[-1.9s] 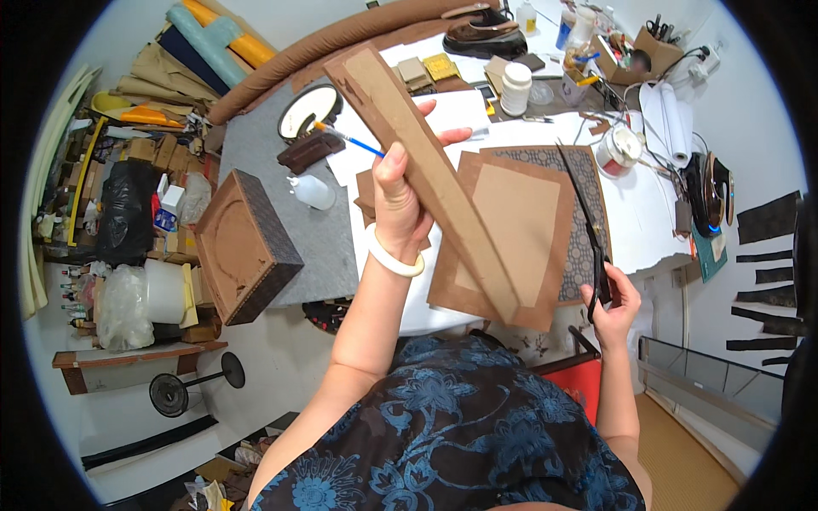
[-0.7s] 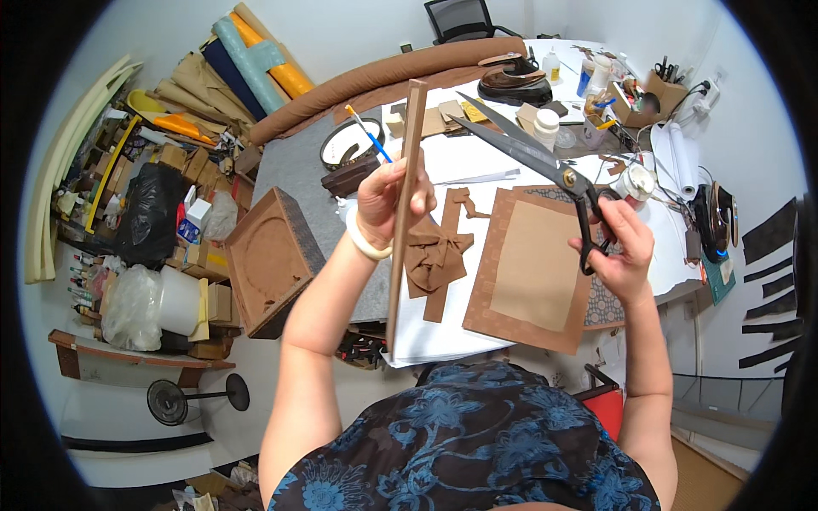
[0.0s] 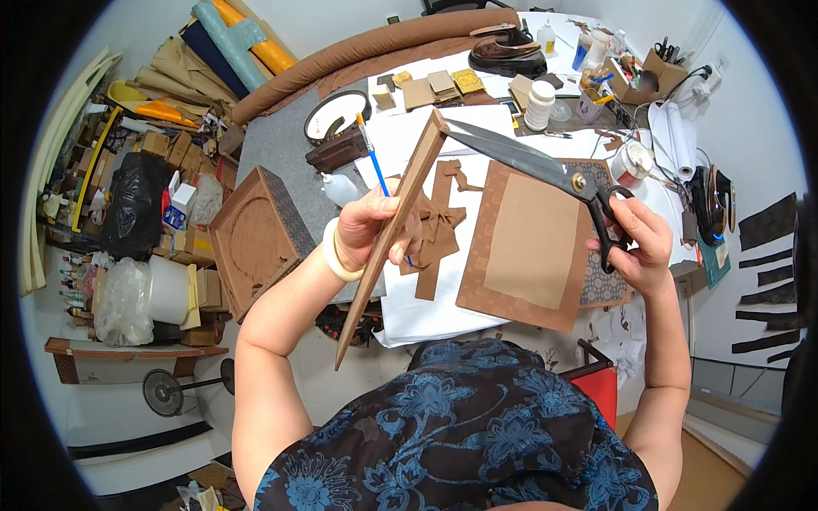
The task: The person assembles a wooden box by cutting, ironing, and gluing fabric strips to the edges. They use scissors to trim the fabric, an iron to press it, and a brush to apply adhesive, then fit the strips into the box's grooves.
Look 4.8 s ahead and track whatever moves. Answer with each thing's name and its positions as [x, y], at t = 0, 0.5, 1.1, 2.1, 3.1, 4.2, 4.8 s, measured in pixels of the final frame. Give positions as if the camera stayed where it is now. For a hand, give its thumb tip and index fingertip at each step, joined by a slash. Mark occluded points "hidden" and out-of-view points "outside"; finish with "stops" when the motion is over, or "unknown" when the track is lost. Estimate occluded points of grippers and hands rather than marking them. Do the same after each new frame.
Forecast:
brown fabric-covered strip with tan back: [390, 233] [387, 235] [345, 204] [397, 171] [346, 190] [477, 187] [622, 174]
small blue glue brush: [377, 170] [379, 173] [307, 104] [321, 192] [334, 216] [414, 190] [604, 166]
large black scissors: [571, 181] [566, 178] [578, 193] [631, 217] [594, 234] [651, 248] [677, 229]
left hand: [391, 199]/[395, 222] [391, 199]/[394, 222] [305, 94]/[315, 100] [325, 158]/[343, 178] [236, 238]/[286, 231] [428, 164]/[455, 182] [599, 145]/[601, 158]
right hand: [593, 244]/[606, 196] [604, 240]/[609, 198] [560, 242]/[568, 207] [545, 234]/[568, 227] [537, 281]/[558, 273] [629, 268]/[636, 271] [726, 196]/[735, 203]

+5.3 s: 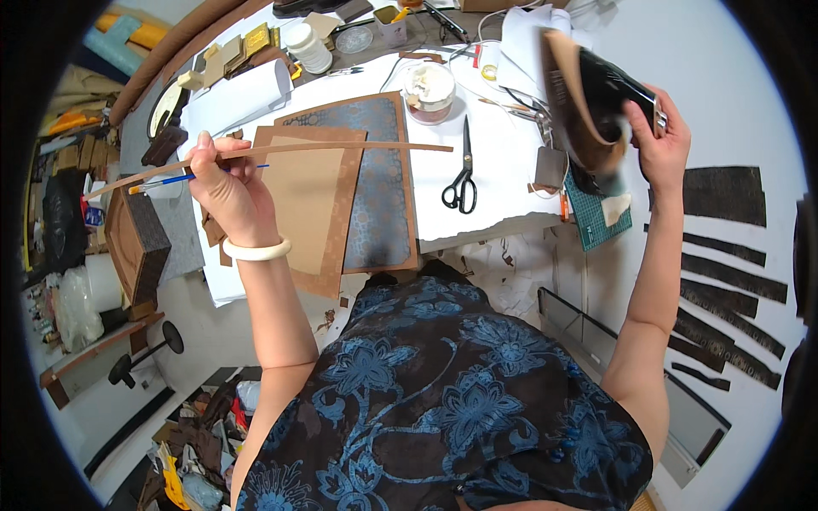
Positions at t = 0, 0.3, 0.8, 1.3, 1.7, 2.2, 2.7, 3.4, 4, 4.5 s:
brown fabric-covered strip with tan back: [256, 151] [182, 185] [159, 200] [169, 185] [195, 167] [237, 157] [201, 135] [374, 130] [322, 139] [287, 142]
small blue glue brush: [179, 179] [148, 215] [112, 246] [108, 241] [104, 244] [121, 225] [206, 176] [371, 178] [271, 144] [259, 162]
black and copper iron: [594, 105] [442, 194] [413, 260] [434, 224] [526, 214] [595, 197] [463, 234] [493, 99] [618, 113] [597, 141]
left hand: [197, 143]/[216, 155] [175, 158]/[181, 168] [131, 188]/[154, 196] [119, 185]/[151, 183] [103, 209]/[134, 212] [125, 187]/[156, 184] [267, 147]/[252, 124] [384, 164]/[368, 142] [300, 128]/[305, 121] [284, 151]/[292, 127]
right hand: [620, 105]/[626, 90] [500, 190]/[512, 126] [481, 208]/[495, 148] [483, 194]/[496, 138] [545, 201]/[562, 169] [613, 192]/[633, 166] [518, 222]/[538, 168] [613, 145]/[594, 93] [642, 93]/[647, 98] [620, 91]/[641, 91]

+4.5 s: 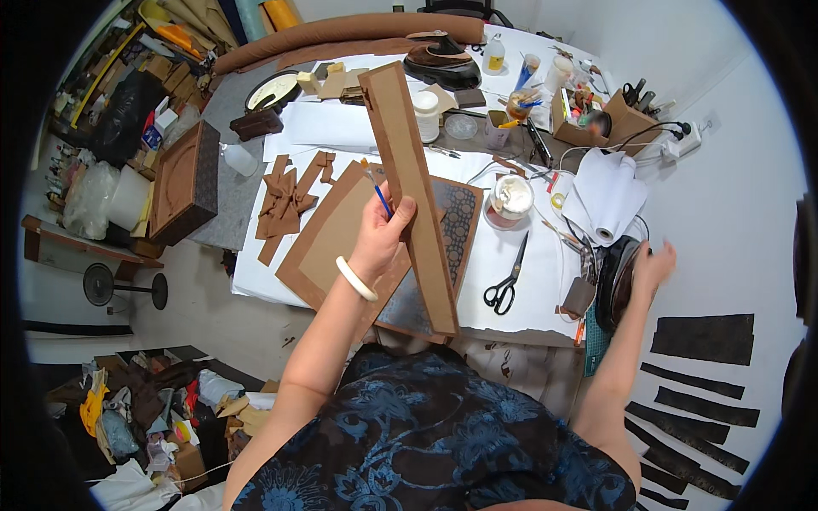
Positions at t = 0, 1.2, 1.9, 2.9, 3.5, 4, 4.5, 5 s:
brown fabric-covered strip with tan back: [412, 192] [169, 286] [148, 170] [179, 160] [186, 159] stops
small blue glue brush: [381, 194] [166, 231] [135, 233] [190, 149] [205, 135] [210, 139] [199, 125] [202, 129]
left hand: [411, 198]/[416, 181] [172, 229]/[182, 230] [139, 229]/[143, 234] [193, 148]/[197, 154] [210, 136]/[208, 149] [211, 142]/[217, 147] [203, 124]/[207, 131] [208, 128]/[211, 135]
right hand: [651, 239]/[667, 241] [185, 223]/[174, 220] [160, 174]/[167, 172] [194, 169]/[199, 167] [194, 170]/[200, 168] [198, 189]/[207, 184] stops

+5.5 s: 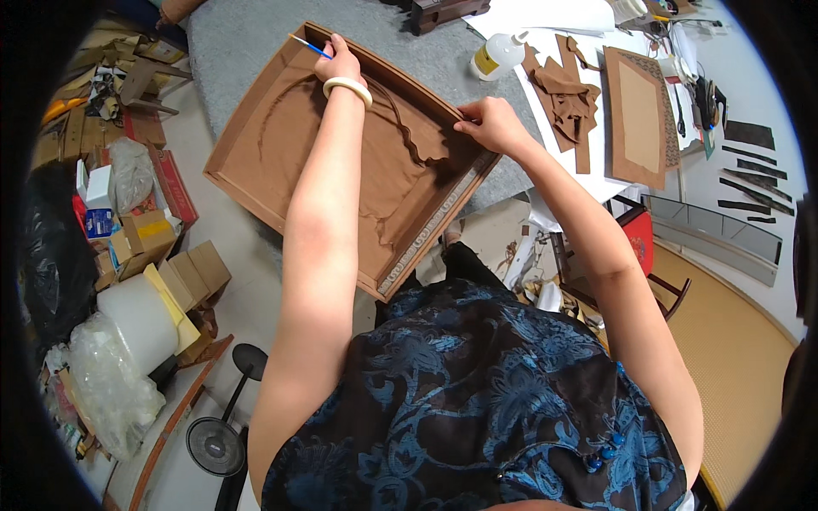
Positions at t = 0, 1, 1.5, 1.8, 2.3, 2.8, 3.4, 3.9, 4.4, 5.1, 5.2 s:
brown fabric-covered strip with tan back: [403, 87] [435, 102] [434, 105] [423, 110] [387, 77] stops
small blue glue brush: [314, 49] [420, 92] [414, 98] [357, 144] [280, 305] [299, 277] [269, 239] [350, 285] [416, 226] [562, 193] [573, 186]
brown fabric-lined wooden box: [358, 156] [358, 156] [358, 156] [358, 156] [358, 156] [358, 156] [351, 175] [380, 158] [366, 156] stops
brown fabric-covered strip: [575, 102] [575, 102] [575, 102] [575, 102] [575, 102] [575, 102] [575, 102] [575, 102] [592, 105] [677, 219] [675, 228]
left hand: [333, 36]/[334, 39] [456, 107]/[444, 116] [456, 107]/[445, 118] [396, 136]/[398, 140] [288, 286]/[287, 285] [313, 256]/[310, 256] [286, 219]/[282, 219] [378, 275]/[365, 262] [433, 235]/[442, 221] [581, 207]/[583, 212] [593, 198]/[592, 201]
right hand: [458, 127]/[460, 111] [484, 137]/[473, 120] [482, 143]/[477, 122] [473, 131]/[479, 123] [521, 139]/[529, 110] [482, 162]/[520, 138] [451, 175]/[482, 152] [467, 113]/[484, 74] [569, 159]/[585, 158] [669, 250]/[676, 235] [674, 242]/[673, 232]

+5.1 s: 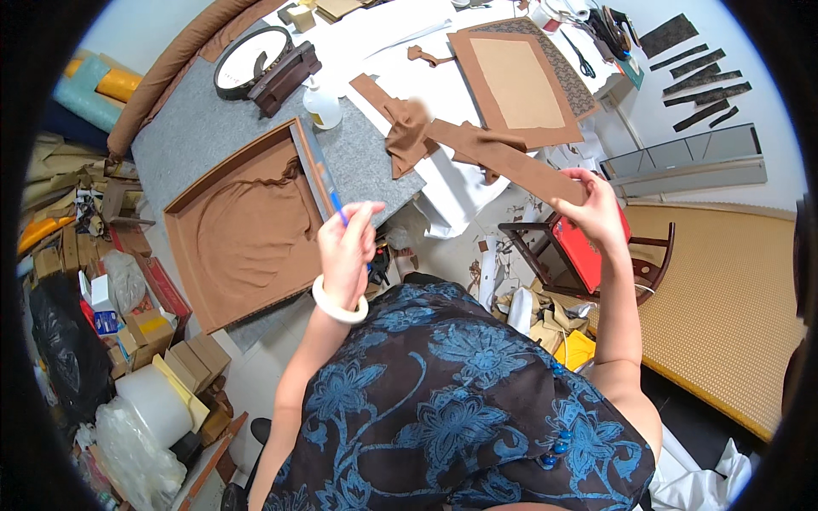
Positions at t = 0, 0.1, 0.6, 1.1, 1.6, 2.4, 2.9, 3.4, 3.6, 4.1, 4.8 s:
small blue glue brush: [336, 204] [353, 192] [270, 204] [255, 239] [249, 248] [251, 246] [270, 242] [263, 247] [256, 252] [206, 231] [158, 336]
brown fabric-covered strip: [498, 156] [498, 172] [380, 166] [248, 339] [247, 349] [244, 459] [298, 391] [303, 349] [301, 326] [248, 265] [148, 441]
left hand: [367, 207]/[379, 210] [382, 192]/[392, 194] [306, 171]/[296, 153] [304, 199]/[299, 200] [297, 216]/[290, 208] [290, 220]/[245, 188] [319, 212]/[265, 185] [302, 217]/[281, 208] [299, 210]/[284, 224] [261, 195]/[247, 215] [159, 308]/[133, 297]
right hand: [555, 198]/[563, 177] [557, 186]/[556, 175] [527, 233]/[527, 213] [478, 239]/[481, 220] [477, 236]/[482, 221] [476, 242]/[481, 233] [467, 245]/[471, 238] [457, 245]/[467, 222] [427, 263]/[444, 211] [371, 247]/[368, 213] [354, 271]/[321, 253]

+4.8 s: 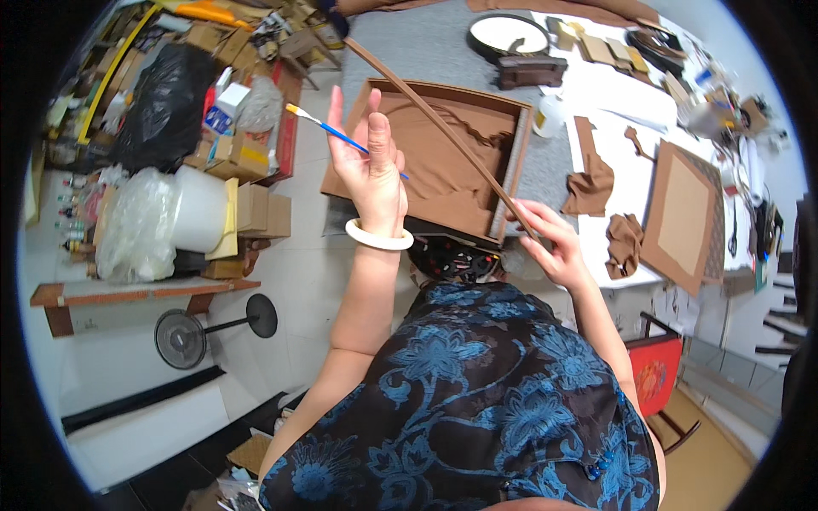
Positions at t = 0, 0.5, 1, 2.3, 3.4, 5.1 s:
small blue glue brush: [343, 137] [318, 128] [324, 134] [722, 216] [765, 236] [767, 168]
black and copper iron: [768, 230] [768, 230] [768, 230] [773, 228] [781, 242] [784, 228]
brown fabric-covered strip: [450, 134] [434, 149] [454, 156] [720, 238] [766, 251] [761, 204]
left hand: [385, 116]/[344, 93] [377, 107]/[338, 78] [393, 110]/[351, 81] [725, 230]/[721, 237] [768, 255]/[765, 250] [769, 179]/[762, 186]
right hand: [523, 240]/[514, 207] [527, 262]/[517, 232] [536, 263]/[528, 232] [769, 242]/[771, 249] unknown

